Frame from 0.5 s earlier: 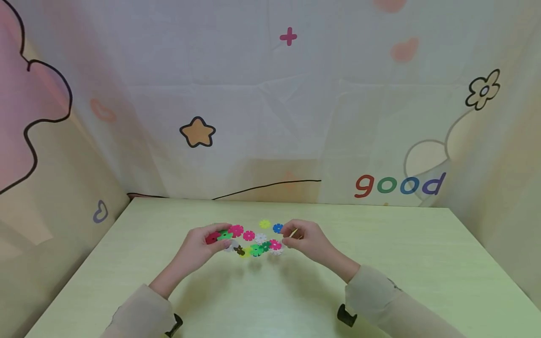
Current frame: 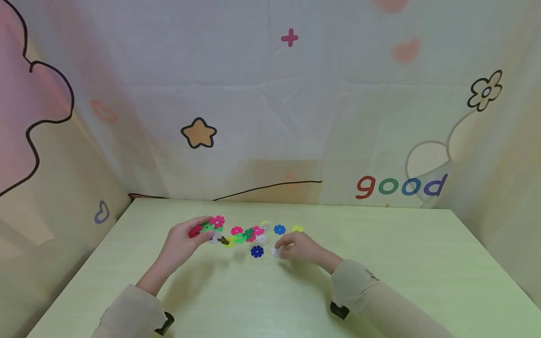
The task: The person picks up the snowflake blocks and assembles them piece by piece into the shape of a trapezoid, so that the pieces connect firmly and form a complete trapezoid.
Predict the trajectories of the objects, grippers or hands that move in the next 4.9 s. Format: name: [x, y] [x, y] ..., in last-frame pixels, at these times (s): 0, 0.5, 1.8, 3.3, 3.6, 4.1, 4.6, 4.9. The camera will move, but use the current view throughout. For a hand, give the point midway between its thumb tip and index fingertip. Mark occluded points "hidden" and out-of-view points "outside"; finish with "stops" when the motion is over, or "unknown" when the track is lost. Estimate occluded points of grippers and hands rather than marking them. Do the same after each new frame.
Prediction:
multicolored snowflake block assembly: [225, 239] [226, 243] [252, 278] [272, 276] [273, 280] [275, 282] stops
pink snowflake block: [217, 222] [219, 226] [252, 254] [275, 263] [277, 267] [279, 269] [277, 271] [274, 273]
white snowflake block: [276, 252] [290, 250] [303, 252] [287, 264] [289, 268] [292, 270] [287, 272] [285, 273]
left hand: [222, 222] [223, 225] [255, 249] [276, 261] [278, 265] [280, 268] stops
right hand: [280, 246] [294, 249] [306, 244] [290, 254] [291, 257] [294, 260] [291, 261] [288, 261]

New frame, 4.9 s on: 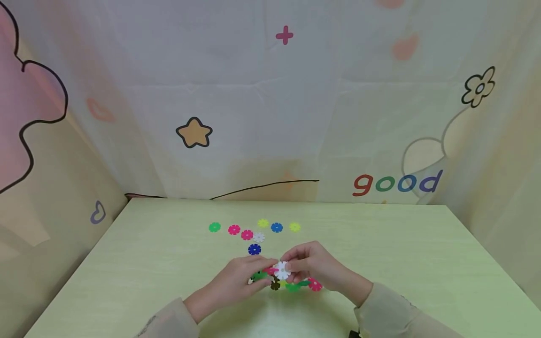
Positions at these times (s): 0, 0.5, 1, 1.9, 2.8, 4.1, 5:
multicolored snowflake block assembly: [276, 283] [270, 278] [265, 277] [263, 276] [264, 278] [269, 287] [239, 279]
pink snowflake block: [271, 270] [266, 266] [261, 266] [260, 264] [261, 264] [267, 271] [234, 259]
white snowflake block: [282, 270] [277, 266] [272, 265] [271, 264] [272, 264] [278, 272] [246, 260]
yellow snowflake block: [294, 226] [294, 226] [294, 226] [302, 237] [288, 261] [290, 271] [258, 258]
left hand: [280, 267] [274, 262] [268, 262] [266, 261] [268, 261] [274, 269] [253, 257]
right hand: [285, 258] [289, 244] [296, 221] [305, 232] [291, 254] [293, 264] [276, 247]

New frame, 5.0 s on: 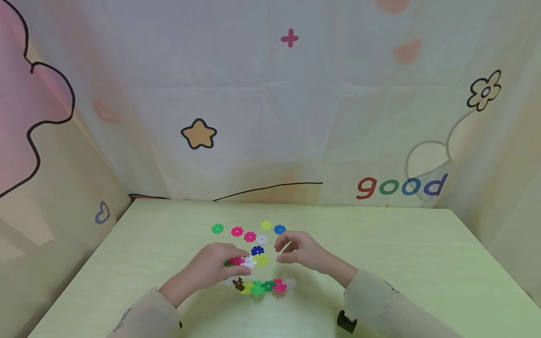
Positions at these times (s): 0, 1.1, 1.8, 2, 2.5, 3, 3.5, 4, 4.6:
multicolored snowflake block assembly: [243, 281] [227, 276] [232, 279] [232, 279] [238, 279] [246, 277] [254, 277] [257, 282] [265, 279]
pink snowflake block: [238, 261] [222, 255] [228, 258] [228, 258] [236, 258] [243, 257] [248, 262] [253, 268] [257, 267]
white snowflake block: [249, 262] [234, 256] [239, 260] [240, 260] [247, 259] [254, 259] [259, 262] [264, 267] [269, 266]
yellow snowflake block: [261, 260] [245, 253] [251, 258] [252, 258] [259, 257] [265, 256] [271, 259] [275, 265] [278, 264]
pink snowflake block: [250, 237] [271, 241] [287, 244] [289, 244] [293, 244] [286, 254] [286, 257] [289, 264] [291, 263]
white snowflake block: [262, 239] hidden [300, 253] stops
left hand: [257, 259] [241, 254] [247, 257] [247, 257] [254, 256] [259, 256] [264, 260] [270, 265] [275, 264]
right hand: [279, 249] [277, 241] [289, 240] [291, 240] [297, 237] [289, 246] [289, 248] [291, 253] [293, 253]

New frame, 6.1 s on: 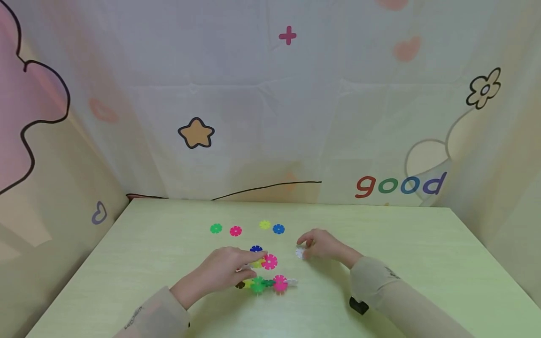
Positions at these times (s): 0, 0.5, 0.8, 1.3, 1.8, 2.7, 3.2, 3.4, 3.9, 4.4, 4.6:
multicolored snowflake block assembly: [252, 279] [252, 279] [251, 279] [252, 279] [253, 279] [254, 280] [254, 282] [254, 283] [255, 289] stops
yellow snowflake block: [257, 264] [258, 262] [257, 261] [259, 261] [259, 261] [261, 260] [262, 262] [262, 262] [264, 267] stops
white snowflake block: [301, 253] [303, 253] [307, 253] [301, 249] [288, 256] [288, 258] [287, 258] [286, 259] [287, 263] stops
right hand: [302, 245] [304, 248] [309, 246] [304, 242] [292, 249] [293, 250] [293, 251] [292, 251] [294, 257] stops

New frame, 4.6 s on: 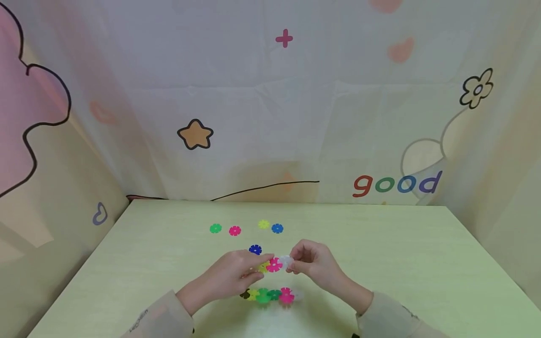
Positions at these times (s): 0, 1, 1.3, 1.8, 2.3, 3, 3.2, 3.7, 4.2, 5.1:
multicolored snowflake block assembly: [257, 289] [227, 273] [214, 269] [212, 269] [213, 270] [232, 272] [238, 272] [246, 273] [252, 275] [264, 276]
yellow snowflake block: [263, 268] [225, 253] [211, 249] [211, 249] [211, 250] [229, 257] [235, 258] [242, 264] hidden hidden
pink snowflake block: [274, 265] [235, 250] [222, 247] [221, 247] [222, 248] [240, 255] [246, 257] [253, 261] [258, 265] [266, 273]
white snowflake block: [285, 263] [246, 247] [233, 243] [232, 243] [232, 245] [250, 252] [257, 255] [265, 257] [269, 262] [273, 271]
dark blue snowflake block: [255, 250] [255, 250] [255, 250] [254, 250] [260, 252] [284, 248] [284, 248] [282, 253] [282, 262] [287, 271]
left hand: [274, 262] [248, 247] [235, 245] [233, 245] [234, 246] [251, 251] [257, 254] [265, 257] [269, 261] [274, 269]
right hand: [291, 256] [276, 232] [265, 238] [258, 244] [265, 247] [288, 243] [288, 242] [285, 245] [285, 253] [288, 259]

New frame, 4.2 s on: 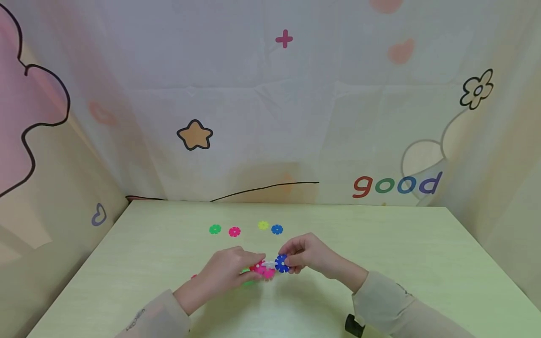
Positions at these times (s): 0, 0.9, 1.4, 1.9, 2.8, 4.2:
multicolored snowflake block assembly: [252, 276] [264, 277] [266, 278] [260, 277] [218, 272] [221, 274]
pink snowflake block: [258, 266] [266, 274] [267, 275] [263, 274] [220, 256] [226, 259]
white snowflake block: [269, 263] [273, 273] [275, 273] [274, 266] hidden hidden
dark blue snowflake block: [282, 264] [287, 272] [288, 273] [283, 264] [240, 245] [247, 249]
yellow snowflake block: [264, 225] [264, 225] [264, 225] [264, 225] [264, 226] [284, 251]
left hand: [269, 263] [274, 271] [277, 272] [280, 265] [240, 248] [246, 252]
right hand: [285, 254] [288, 260] [289, 260] [285, 252] [264, 227] [285, 246]

